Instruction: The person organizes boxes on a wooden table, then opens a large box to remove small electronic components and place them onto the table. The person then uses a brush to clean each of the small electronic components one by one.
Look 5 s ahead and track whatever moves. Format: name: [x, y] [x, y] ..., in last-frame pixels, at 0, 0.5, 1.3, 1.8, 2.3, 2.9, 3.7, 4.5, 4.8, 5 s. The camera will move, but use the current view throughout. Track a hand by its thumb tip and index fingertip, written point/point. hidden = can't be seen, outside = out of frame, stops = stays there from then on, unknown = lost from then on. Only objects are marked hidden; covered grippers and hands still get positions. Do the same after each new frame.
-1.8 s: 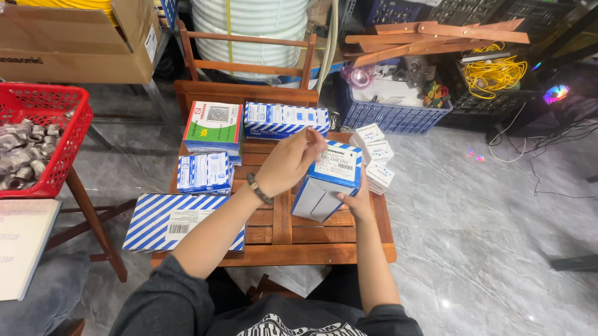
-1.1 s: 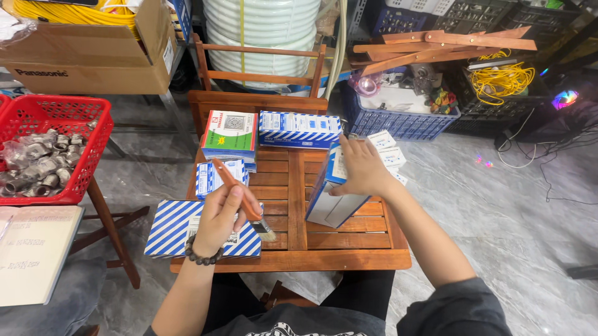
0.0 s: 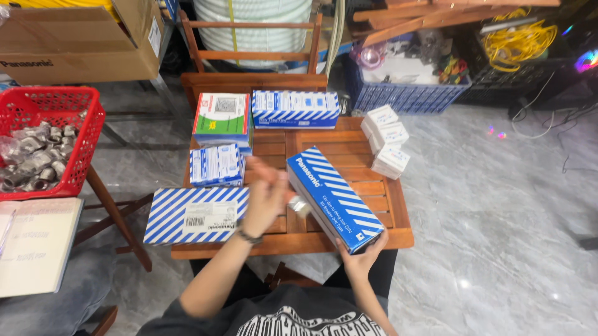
orange-handled paintbrush: [278, 187] [306, 175] [314, 160] [257, 127] [214, 199] [199, 202] [307, 146] [353, 111] [311, 108] [281, 120]
blue striped Panasonic box: [335, 200] [339, 209] [340, 214] [334, 210] [331, 212] [327, 211] [333, 187] stops
left hand: [284, 174]/[289, 194] [309, 176]/[314, 178] [314, 156]/[323, 164] [263, 114]/[270, 127] [218, 191]/[220, 195] [202, 192]/[209, 196] [316, 140]/[313, 148] [367, 113]/[353, 117] [321, 112]/[321, 118] [292, 125]/[287, 144]
right hand: [337, 240]/[380, 223] [335, 251]/[373, 236] [336, 253]/[376, 239] [337, 259]/[376, 239] [297, 191]/[329, 158] [303, 187]/[338, 137] [325, 210]/[391, 184] [321, 210]/[389, 183] stops

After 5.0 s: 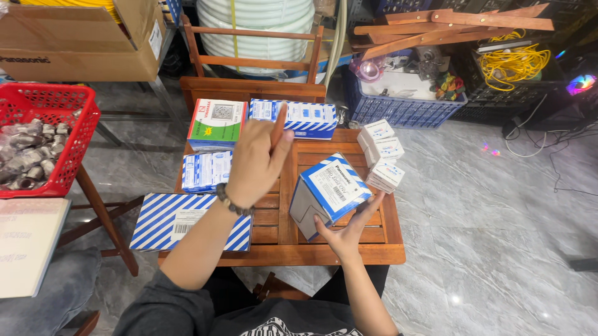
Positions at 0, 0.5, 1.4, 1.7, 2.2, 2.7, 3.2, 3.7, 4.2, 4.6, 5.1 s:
orange-handled paintbrush: [278, 126] [250, 221] [208, 250] [202, 246] [148, 225] [102, 208] [72, 254] [36, 335] [80, 302] [138, 274] [266, 229]
blue striped Panasonic box: [327, 194] [286, 224] [269, 234] [267, 230] [194, 211] [180, 211] stops
blue striped carton with cardboard dividers: [294, 119] [294, 119] [294, 119] [294, 119] [294, 119] [294, 119] [294, 119] [292, 116] [298, 142] [317, 184] [319, 217]
left hand: [289, 132]/[284, 150] [261, 222]/[259, 207] [222, 256]/[200, 235] [218, 251]/[198, 225] [118, 195]/[138, 195] [107, 205]/[135, 213] [62, 253]/[80, 244] outside/[50, 328] [66, 304]/[87, 291] [122, 275]/[153, 261] [274, 223]/[270, 234]
right hand: [313, 215]/[383, 193] [278, 256]/[334, 223] [329, 203]/[311, 207] [334, 207]/[321, 213] [271, 222]/[272, 192] [243, 228]/[252, 199] [279, 141]/[289, 98] [295, 138]/[295, 95] [299, 158]/[299, 125] [319, 204]/[320, 168] [346, 218]/[362, 197]

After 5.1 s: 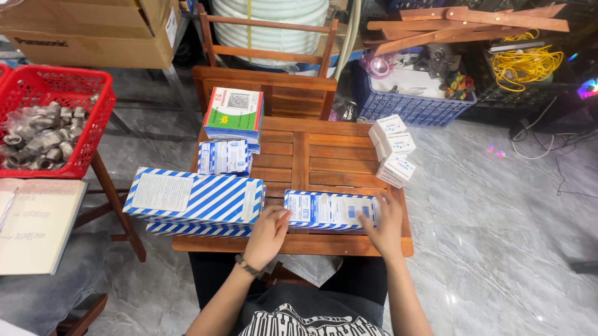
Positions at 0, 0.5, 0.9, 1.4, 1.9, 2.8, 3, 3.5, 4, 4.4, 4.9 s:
orange-handled paintbrush: [281, 220] [278, 232] [275, 243] [290, 269] [301, 247] [309, 263] [336, 288] [386, 292] [395, 295] [320, 272] [302, 277]
blue striped carton with cardboard dividers: [333, 211] [334, 211] [335, 216] [334, 219] [336, 217] [335, 219] [342, 221] [344, 214] [329, 215] [327, 221] [326, 229]
left hand: [290, 215]/[285, 225] [291, 226]/[293, 204] [284, 237]/[294, 231] [289, 269]/[300, 255] [306, 244]/[318, 226] [314, 262]/[319, 240] [338, 296]/[354, 284] [383, 297]/[392, 289] [385, 293]/[402, 292] [332, 266]/[343, 267] [301, 278]/[313, 266]
right hand: [359, 213]/[376, 193] [371, 207]/[379, 200] [418, 221]/[398, 239] [355, 248]/[358, 244] [340, 241]/[359, 215] [367, 181]/[367, 186] [340, 168]/[354, 175] [288, 207]/[295, 184] [289, 259]/[264, 232] [326, 251]/[321, 215] [324, 283]/[324, 277]

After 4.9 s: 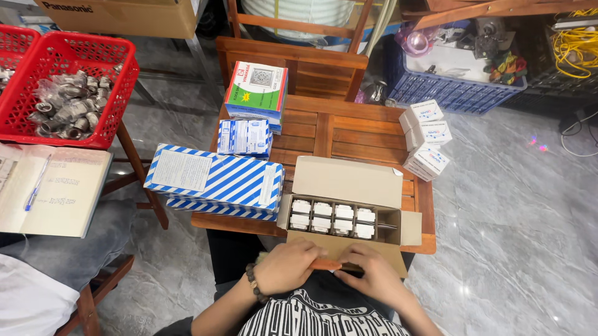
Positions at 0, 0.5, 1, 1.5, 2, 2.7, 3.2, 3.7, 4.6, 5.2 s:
orange-handled paintbrush: [313, 264] [311, 266] [313, 264] [313, 265] [312, 264] [310, 261] [310, 260] [309, 255] [308, 248] [309, 245]
white socket module: [365, 215] [365, 215] [363, 215] hidden hidden [377, 121] [360, 135] [365, 143] [362, 148] [361, 143]
white socket module: [364, 231] [364, 231] [363, 230] [362, 229] [365, 226] [391, 121] [370, 135] [374, 144] [382, 144] [381, 147]
left hand: [313, 265]/[326, 254] [312, 263]/[316, 258] [309, 265]/[318, 255] [307, 265]/[317, 255] [308, 264]/[317, 255] [308, 260]/[316, 253] [306, 260]/[318, 252] [306, 257]/[316, 251] [310, 250]/[318, 245] [310, 248]/[319, 244]
right hand: [336, 273]/[336, 267] [330, 264]/[327, 255] [360, 237]/[355, 206] [367, 238]/[358, 215] [369, 239]/[355, 210] [385, 127]/[392, 110] [358, 142]/[371, 131] [359, 152]/[374, 148] [378, 150]/[385, 144] [351, 147]/[366, 132]

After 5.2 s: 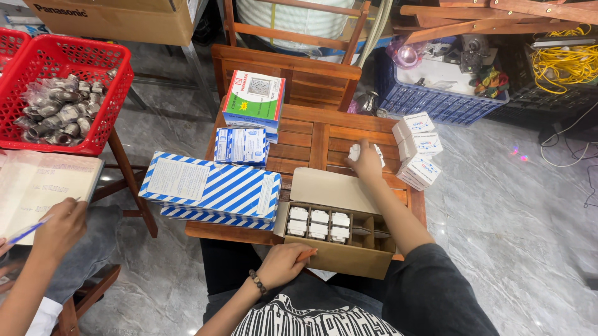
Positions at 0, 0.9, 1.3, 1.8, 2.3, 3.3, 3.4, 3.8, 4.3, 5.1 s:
orange-handled paintbrush: [304, 256] [299, 253] [299, 253] [300, 255] [300, 255] [316, 232] [319, 233] [333, 212] [426, 172] [429, 181]
white socket module: [340, 219] [340, 219] [340, 220] hidden hidden [358, 210] [353, 215] [352, 219] [418, 199] [402, 208]
white socket module: [340, 234] [340, 234] [339, 234] [335, 236] [340, 231] [352, 219] [347, 223] [366, 214] [432, 203] [415, 212]
left hand: [305, 258]/[314, 254] [308, 253]/[310, 263] [307, 253]/[312, 260] [306, 254]/[311, 261] [306, 255]/[310, 262] [333, 223]/[337, 220] [337, 216]/[342, 214] [356, 219]/[356, 206] [439, 195]/[416, 179] [426, 190]/[417, 192]
right hand: [345, 157]/[359, 142] [332, 232]/[329, 213] [336, 240]/[329, 217] [337, 243]/[331, 215] [340, 243]/[323, 214] [363, 229]/[371, 202] [357, 232]/[369, 207] [383, 217]/[376, 212] [431, 209]/[442, 204] [409, 224]/[414, 213]

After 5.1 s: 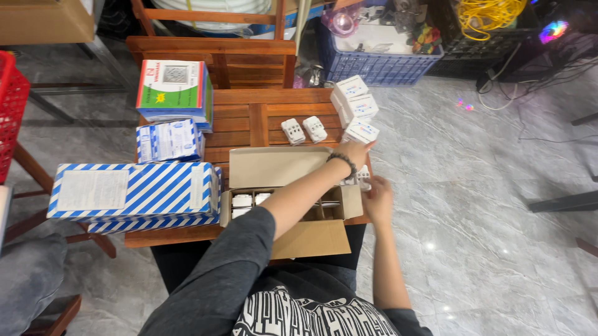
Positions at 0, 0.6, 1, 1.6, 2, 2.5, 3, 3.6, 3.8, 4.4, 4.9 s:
orange-handled paintbrush: [368, 146] [262, 202] [252, 211] [256, 210] [252, 211] [250, 211] [278, 213] [288, 88] [271, 99] [234, 123] [278, 163]
white socket module: [263, 199] hidden hidden hidden hidden [275, 194] [290, 218] [308, 98] [276, 123] [273, 141] [272, 140]
white socket module: hidden [265, 219] [267, 220] [266, 218] [267, 216] [272, 205] [302, 210] [347, 139] [353, 115] [358, 141] [357, 152]
left hand: [366, 155]/[360, 159] [253, 211]/[257, 200] [245, 225]/[243, 206] [248, 226]/[243, 204] [247, 225]/[241, 202] [247, 227]/[241, 204] [296, 237]/[285, 199] [310, 117]/[284, 111] [273, 133]/[262, 124] [298, 135]/[286, 137] [289, 175]/[287, 167]
right hand: [361, 191]/[364, 180] [268, 218]/[265, 200] [270, 225]/[263, 204] [270, 226]/[258, 202] [273, 224]/[260, 201] [283, 215]/[273, 174] [306, 208]/[301, 193] [356, 145]/[358, 128] [363, 114]/[362, 107] [375, 126]/[361, 124] [364, 139]/[357, 132]

